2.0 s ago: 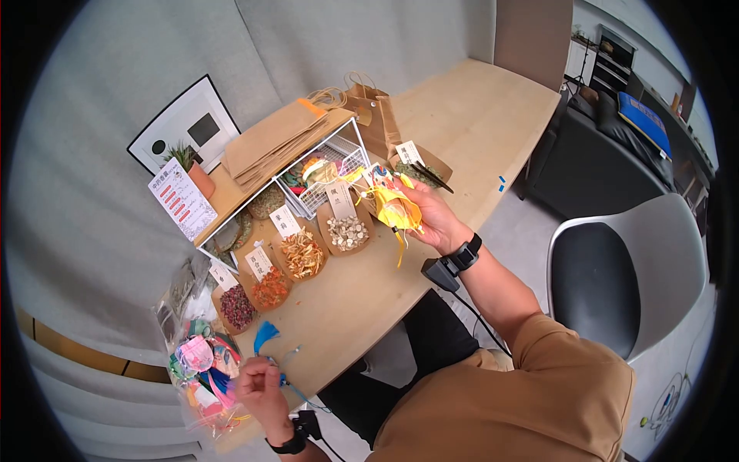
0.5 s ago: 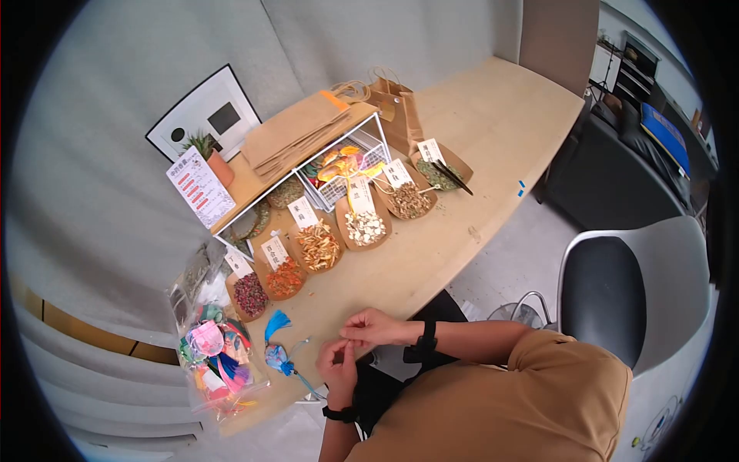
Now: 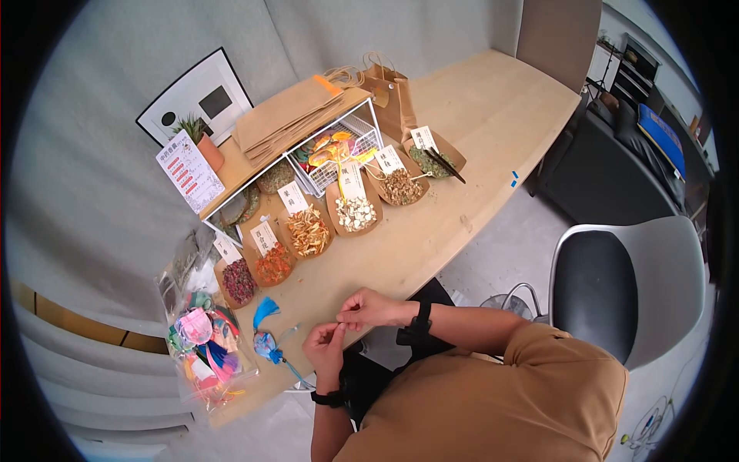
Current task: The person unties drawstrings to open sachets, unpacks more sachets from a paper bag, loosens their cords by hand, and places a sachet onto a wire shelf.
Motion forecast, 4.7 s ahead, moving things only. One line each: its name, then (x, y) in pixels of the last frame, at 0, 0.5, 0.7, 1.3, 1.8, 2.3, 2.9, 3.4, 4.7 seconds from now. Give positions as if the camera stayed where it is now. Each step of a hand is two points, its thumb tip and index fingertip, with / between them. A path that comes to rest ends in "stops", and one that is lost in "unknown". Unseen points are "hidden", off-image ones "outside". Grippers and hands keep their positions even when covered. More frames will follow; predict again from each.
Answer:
blue sachet with tassel: (267, 345) (267, 345) (267, 345) (266, 346) (281, 344) (335, 334) (357, 338) (353, 339) (344, 348)
left hand: (341, 325)/(337, 325) (338, 333)/(331, 330) (329, 340)/(324, 341) (275, 355)/(256, 357) (279, 356)/(272, 355) (325, 341)/(318, 339) (347, 339)/(341, 337) (337, 338)/(335, 334) (332, 353)/(328, 347)
right hand: (339, 317)/(342, 324) (396, 205)/(396, 207) (437, 154)/(441, 156) (389, 254)/(391, 254) (369, 290)/(374, 290) (369, 293)/(374, 292) (354, 331)/(347, 329) (355, 316)/(351, 324) (354, 351)/(363, 343)

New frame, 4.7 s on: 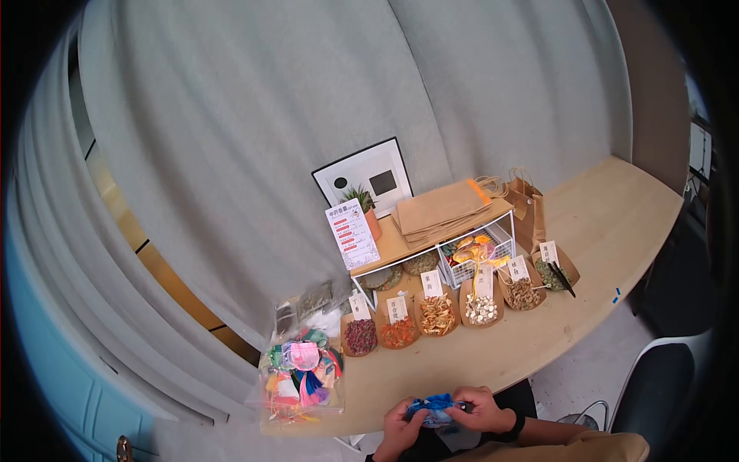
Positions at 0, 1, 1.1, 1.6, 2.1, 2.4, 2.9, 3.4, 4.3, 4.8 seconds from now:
blue sachet with tassel: (434, 411) (433, 413) (434, 414) (439, 413) (436, 384) (425, 342) stops
left hand: (426, 410)/(425, 405) (424, 414)/(417, 406) (428, 417)/(422, 408) (432, 416)/(428, 409) (425, 390)/(418, 385) (416, 336)/(413, 334) (412, 347)/(404, 345) (411, 344)/(410, 334) stops
right hand: (447, 411)/(456, 407) (449, 415)/(462, 411) (449, 414)/(458, 408) (445, 410)/(455, 405) (442, 378)/(447, 373) (427, 333)/(417, 332) (428, 338)/(417, 336) (429, 334)/(417, 331) (427, 339)/(429, 333) (428, 340)/(436, 333)

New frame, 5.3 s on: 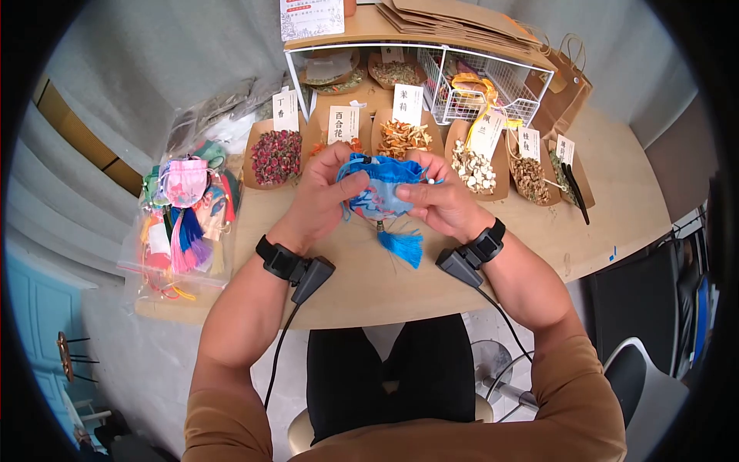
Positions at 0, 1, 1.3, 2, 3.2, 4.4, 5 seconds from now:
blue sachet with tassel: (382, 188) (380, 211) (376, 210) (379, 213) (383, 201) (385, 198) (388, 185)
left hand: (365, 175)/(353, 171) (371, 187)/(373, 170) (370, 185)/(365, 166) (375, 212)/(365, 198) (372, 209)/(373, 208) (312, 149)/(352, 149) (364, 161)/(390, 166)
right hand: (396, 190)/(414, 181) (400, 196)/(413, 208) (396, 198)/(411, 210) (396, 208)/(404, 216) (395, 200)/(405, 209) (405, 188)/(419, 198) (416, 179)/(423, 186)

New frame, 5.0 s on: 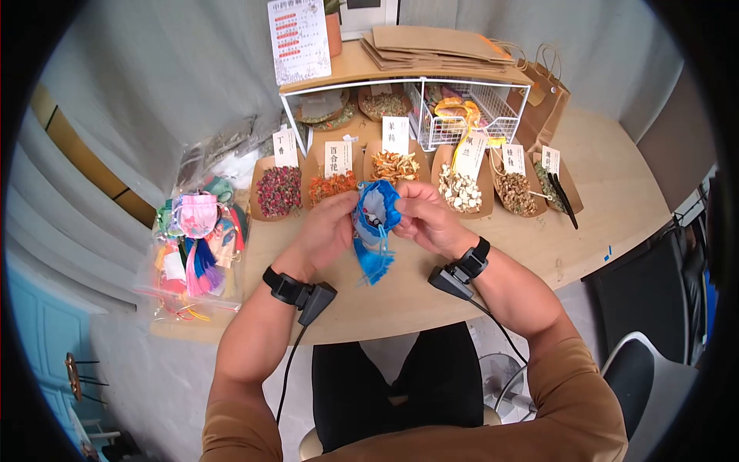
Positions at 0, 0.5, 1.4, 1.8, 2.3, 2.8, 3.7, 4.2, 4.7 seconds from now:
blue sachet with tassel: (375, 213) (347, 202) (251, 190) (248, 181) (252, 180) (257, 169) (254, 165) (261, 163) (254, 160)
left hand: (354, 193)/(378, 195) (320, 185)/(337, 205) (237, 163)/(223, 177) (240, 152)/(223, 166) (249, 150)/(229, 158) (251, 148)/(239, 155) (241, 142)/(239, 138) (243, 146)/(240, 139) (234, 151)/(232, 142)
right hand: (399, 205)/(405, 211) (403, 195)/(403, 214) (401, 204)/(394, 223) (400, 205)/(394, 223) (398, 207)/(393, 224) (404, 199)/(398, 217) stops

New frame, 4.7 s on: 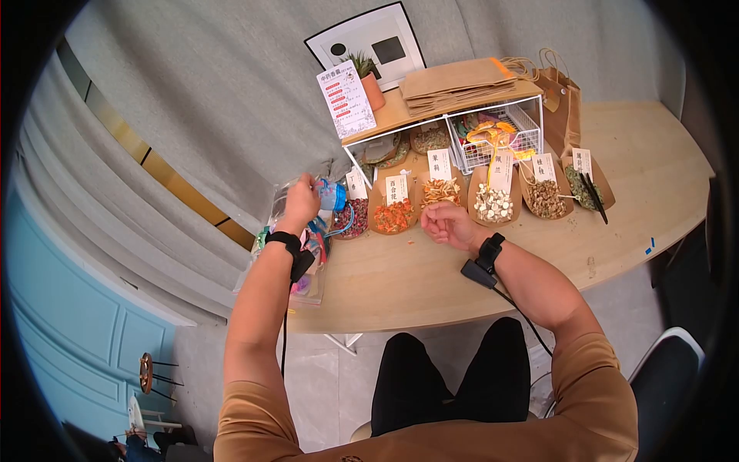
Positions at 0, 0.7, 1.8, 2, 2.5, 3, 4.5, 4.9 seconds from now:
blue sachet with tassel: (329, 195) (333, 191) (332, 195) (330, 197) (319, 198) (323, 204) (317, 206) (315, 204)
left hand: (314, 189)/(312, 183) (318, 186)/(312, 188) (319, 186)/(314, 193) (319, 187)/(315, 198) (304, 190)/(305, 200) (311, 194)/(306, 201) (301, 200)/(303, 205) (302, 199)/(306, 208)
right hand: (430, 211)/(427, 224) (431, 209)/(428, 223) (431, 208)/(428, 223) (431, 208)/(429, 223) (431, 208)/(429, 223) (432, 207)/(429, 222) (336, 211)/(340, 198) (330, 220)/(333, 220)

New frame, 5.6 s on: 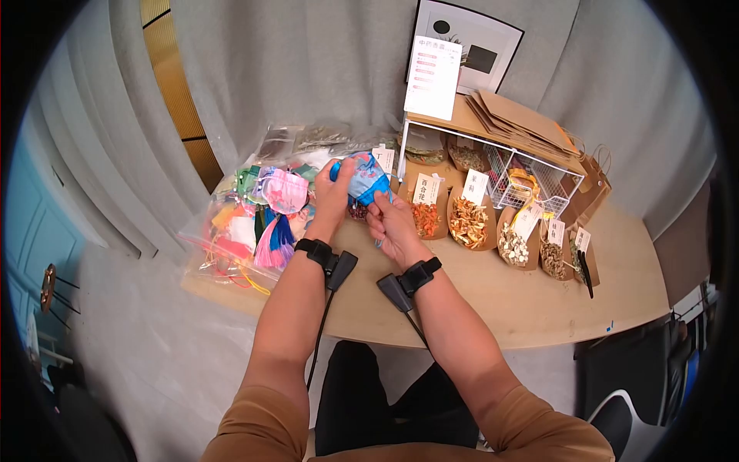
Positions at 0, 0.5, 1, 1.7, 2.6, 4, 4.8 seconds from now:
blue sachet with tassel: (366, 179) (361, 176) (366, 186) (362, 181) (364, 174) (360, 174) (345, 164)
left hand: (345, 155)/(353, 165) (343, 165)/(354, 181) (349, 171)/(355, 169) (348, 169)/(355, 162) (346, 170)/(355, 160) (342, 171)/(350, 161) (334, 174)/(332, 172)
right hand: (377, 191)/(379, 199) (382, 188)/(382, 197) (386, 187)/(382, 195) (383, 188)/(381, 196) (382, 188)/(382, 195) (391, 185)/(380, 193) (385, 189)/(374, 182)

